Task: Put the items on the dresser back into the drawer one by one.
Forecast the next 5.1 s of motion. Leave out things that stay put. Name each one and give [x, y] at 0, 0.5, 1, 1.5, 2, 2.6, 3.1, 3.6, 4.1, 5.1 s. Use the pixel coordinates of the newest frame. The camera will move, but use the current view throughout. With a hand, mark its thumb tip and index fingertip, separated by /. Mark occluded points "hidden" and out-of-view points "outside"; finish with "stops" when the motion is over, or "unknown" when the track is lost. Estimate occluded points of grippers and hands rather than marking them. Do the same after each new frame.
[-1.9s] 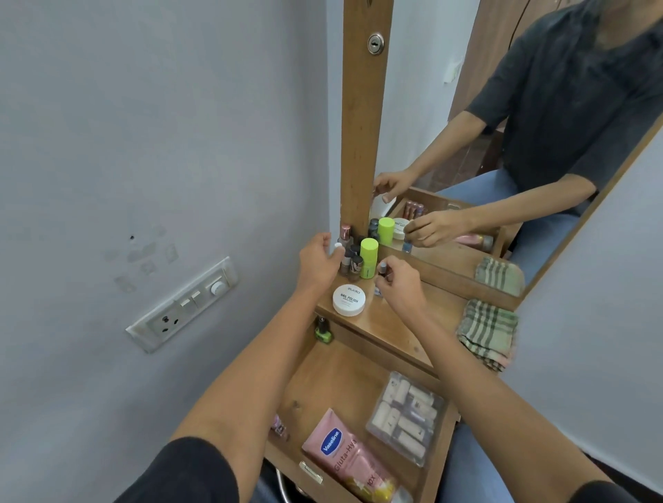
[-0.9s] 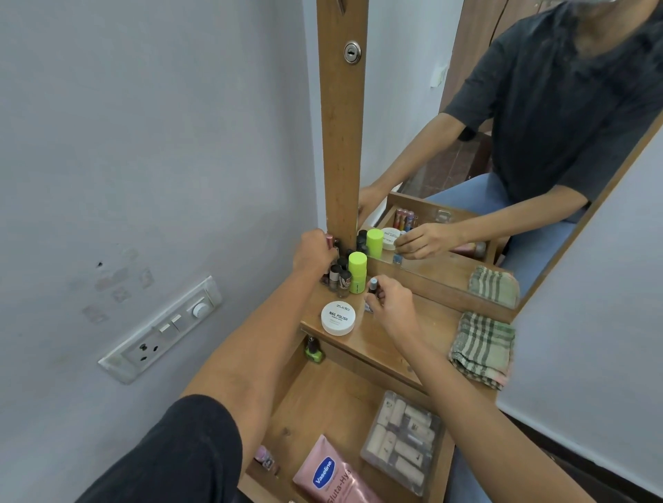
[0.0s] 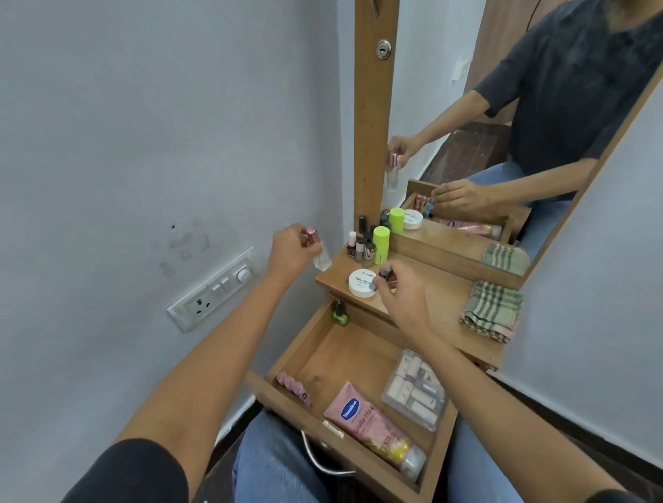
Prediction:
clear bottle with pink metallic cap: [318, 250] [313, 321] [314, 342] [308, 347] [308, 356] [301, 355] stops
small blue nail polish with dark cap: [380, 277] [349, 361] [344, 364] [341, 365] [325, 352] [309, 351] [312, 350] [306, 349] stops
left hand: [317, 247]/[311, 240] [314, 318]/[309, 309] [316, 342]/[312, 332] [311, 347]/[305, 336] [305, 357]/[310, 345] [298, 363]/[305, 337] [294, 359]/[301, 330] [324, 301]/[315, 283] [338, 281]/[338, 272] [353, 256]/[360, 238]
right hand: [378, 281]/[381, 278] [347, 363]/[349, 362] [346, 365]/[346, 364] [339, 373]/[341, 366] [323, 365]/[326, 353] [318, 358]/[315, 353] [321, 351]/[312, 352] [363, 299]/[356, 291] [366, 302]/[368, 283] [383, 267]/[383, 245]

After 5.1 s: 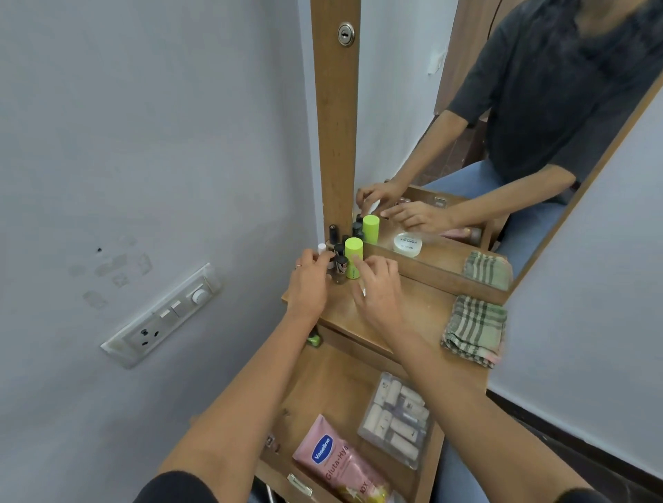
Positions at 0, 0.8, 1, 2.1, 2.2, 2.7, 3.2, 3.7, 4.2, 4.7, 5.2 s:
grey nail polish with black cap: [330, 265] [314, 276] [299, 307] [318, 353] [319, 350] [323, 343] stops
dark glitter nail polish with black cap: [340, 269] [343, 275] [339, 303] [343, 361] [342, 359] [334, 346] stops
dark nail polish with white cap: [322, 251] [322, 251] [322, 251] [322, 251] [322, 251] [322, 251] [322, 251] [322, 251] [322, 256] [323, 255] [302, 264]
left hand: [322, 272]/[330, 251] [313, 275]/[310, 269] [298, 306]/[292, 300] [316, 362]/[308, 354] [317, 359]/[308, 352] [316, 358]/[317, 352] [315, 350]/[318, 352] [302, 335]/[303, 330] [318, 263]/[310, 245] [325, 261]/[322, 254] [299, 269]/[300, 265]
right hand: [356, 285]/[355, 260] [343, 279]/[344, 267] [337, 308]/[340, 299] [343, 378]/[346, 370] [341, 372]/[345, 367] [336, 372]/[336, 355] [339, 371]/[335, 354] [345, 360]/[333, 347] [344, 256]/[342, 237] [344, 261]/[347, 259] [335, 257]/[337, 252]

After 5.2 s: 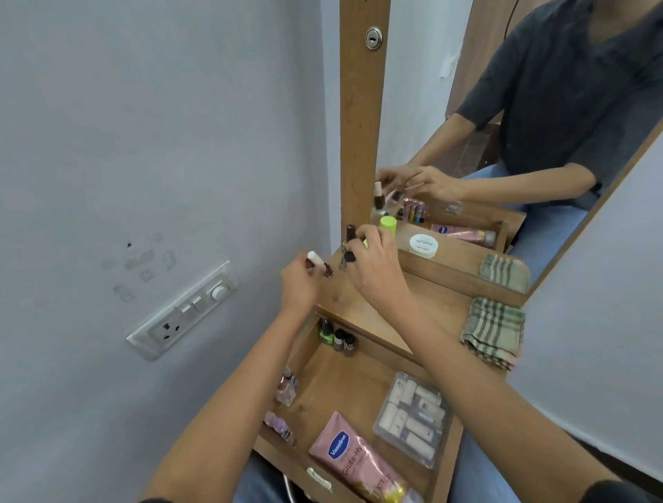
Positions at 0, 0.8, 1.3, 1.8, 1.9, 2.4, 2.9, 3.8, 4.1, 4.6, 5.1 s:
dark nail polish with white cap: [320, 263] [327, 354] [326, 354] [326, 353] [326, 348] [318, 339] stops
mauve nail polish with black cap: [347, 259] [348, 366] [344, 362] [339, 355] [337, 351] [328, 346] stops
lime green bottle: [366, 244] [366, 244] [366, 244] [366, 244] [366, 244] [366, 244] [366, 244] [368, 254] [380, 259] [391, 257] [391, 257]
left hand: [317, 268]/[318, 264] [318, 356]/[329, 362] [321, 360]/[324, 360] [326, 371]/[316, 358] [327, 369]/[317, 356] [322, 361]/[314, 346] [322, 368]/[320, 351] [338, 272]/[333, 264] [341, 265]/[338, 258] [346, 258]/[350, 239] [351, 238]/[355, 225]
right hand: [355, 256]/[357, 251] [349, 369]/[347, 359] [350, 373]/[342, 351] [342, 369]/[344, 362] [340, 368]/[342, 359] [333, 366]/[331, 352] [333, 371]/[328, 361] [362, 267]/[362, 240] [378, 259]/[381, 242] [381, 258]/[383, 235] [372, 251]/[372, 244]

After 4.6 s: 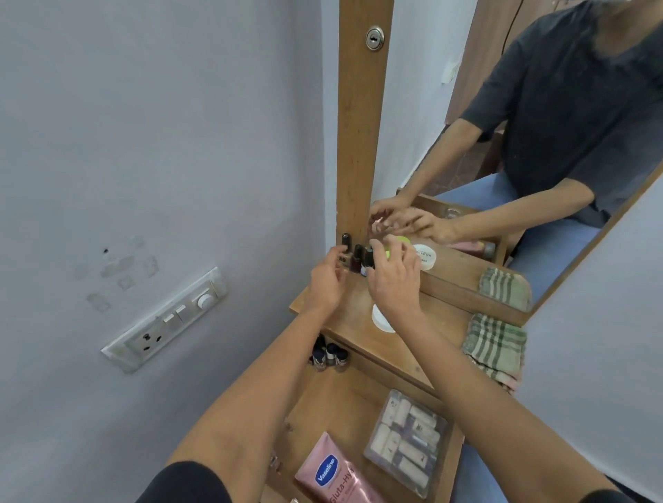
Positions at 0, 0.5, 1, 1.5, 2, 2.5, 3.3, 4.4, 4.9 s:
lime green bottle: [386, 255] [386, 255] [386, 255] [386, 255] [386, 255] [386, 255] [386, 255] [386, 255] [387, 272]
beige nail polish with tall black cap: [345, 248] [345, 247] [338, 255] [309, 298] [319, 384] [320, 365] [327, 370] stops
dark maroon nail polish with black cap: [356, 259] [356, 259] [355, 259] [345, 294] [349, 386] [339, 373] stops
left hand: [340, 269]/[345, 249] [346, 247]/[351, 234] [327, 248]/[333, 245] [295, 293]/[301, 283] [317, 376]/[314, 368] [322, 365]/[320, 364] [322, 380]/[318, 373] [322, 370]/[316, 362] [346, 294]/[341, 275]
right hand: [376, 270]/[380, 246] [367, 261]/[368, 255] [361, 262]/[365, 254] [350, 291]/[353, 288] [353, 379]/[355, 375] [345, 371]/[343, 364] [345, 384]/[346, 379] [342, 387]/[344, 385] [388, 285]/[393, 263]

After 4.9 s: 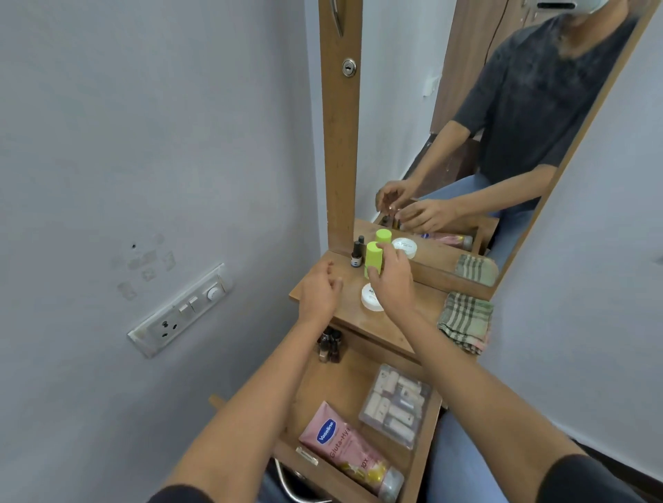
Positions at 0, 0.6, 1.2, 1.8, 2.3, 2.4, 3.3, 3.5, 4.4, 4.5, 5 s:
lime green bottle: [373, 260] [374, 264] [399, 275] [400, 319] [362, 367] [361, 365] [363, 370] [364, 368] [369, 360] stops
dark dropper bottle with white label: [356, 255] [358, 254] [360, 242] [328, 310] [329, 358] [328, 358] [332, 353] [338, 352] [350, 359] stops
left hand: [337, 277]/[333, 262] [349, 258]/[359, 240] [354, 255]/[358, 248] [325, 300]/[323, 300] [325, 347]/[323, 342] [326, 347]/[324, 342] [331, 341]/[328, 336] [335, 336]/[330, 336] [350, 362]/[348, 352] [352, 363]/[348, 351] [349, 366]/[352, 363]
right hand: [373, 268]/[376, 249] [378, 264]/[372, 249] [403, 273]/[398, 256] [403, 323]/[414, 300] [374, 377]/[354, 354] [375, 373]/[350, 355] [367, 369]/[355, 344] [348, 367]/[353, 343] [372, 391]/[373, 381] [374, 392]/[375, 383] [382, 391]/[379, 382]

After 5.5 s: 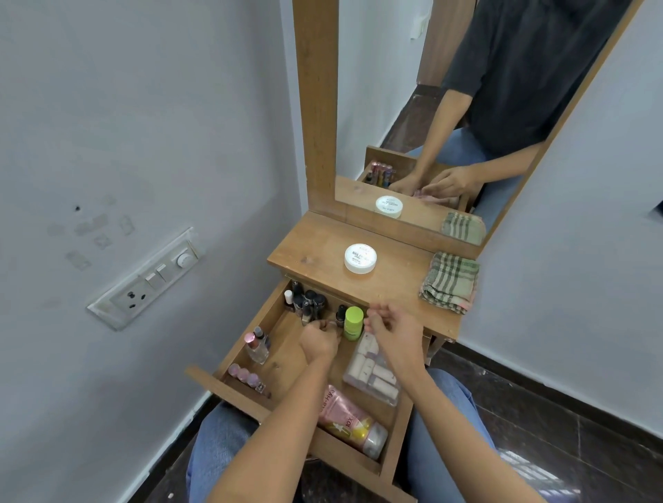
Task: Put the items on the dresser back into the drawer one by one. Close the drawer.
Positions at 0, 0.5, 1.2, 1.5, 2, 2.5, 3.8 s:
round white jar: [360, 258] [356, 259] [295, 344] [291, 345] [282, 330] [280, 338] hidden
wooden drawer with metal handle: [320, 371] [320, 371] [320, 371] [320, 371] [320, 371] [320, 371] [351, 326]
left hand: [332, 324]/[337, 327] [321, 355]/[326, 350] [263, 374]/[264, 363] [275, 389]/[267, 369] [289, 426]/[278, 379] [284, 430]/[291, 389] [342, 313]/[344, 272]
right hand: [373, 314]/[368, 306] [353, 270]/[363, 246] [294, 354]/[299, 329] [303, 356]/[299, 338] [301, 344]/[291, 320] [310, 370]/[308, 346] [369, 351]/[376, 311]

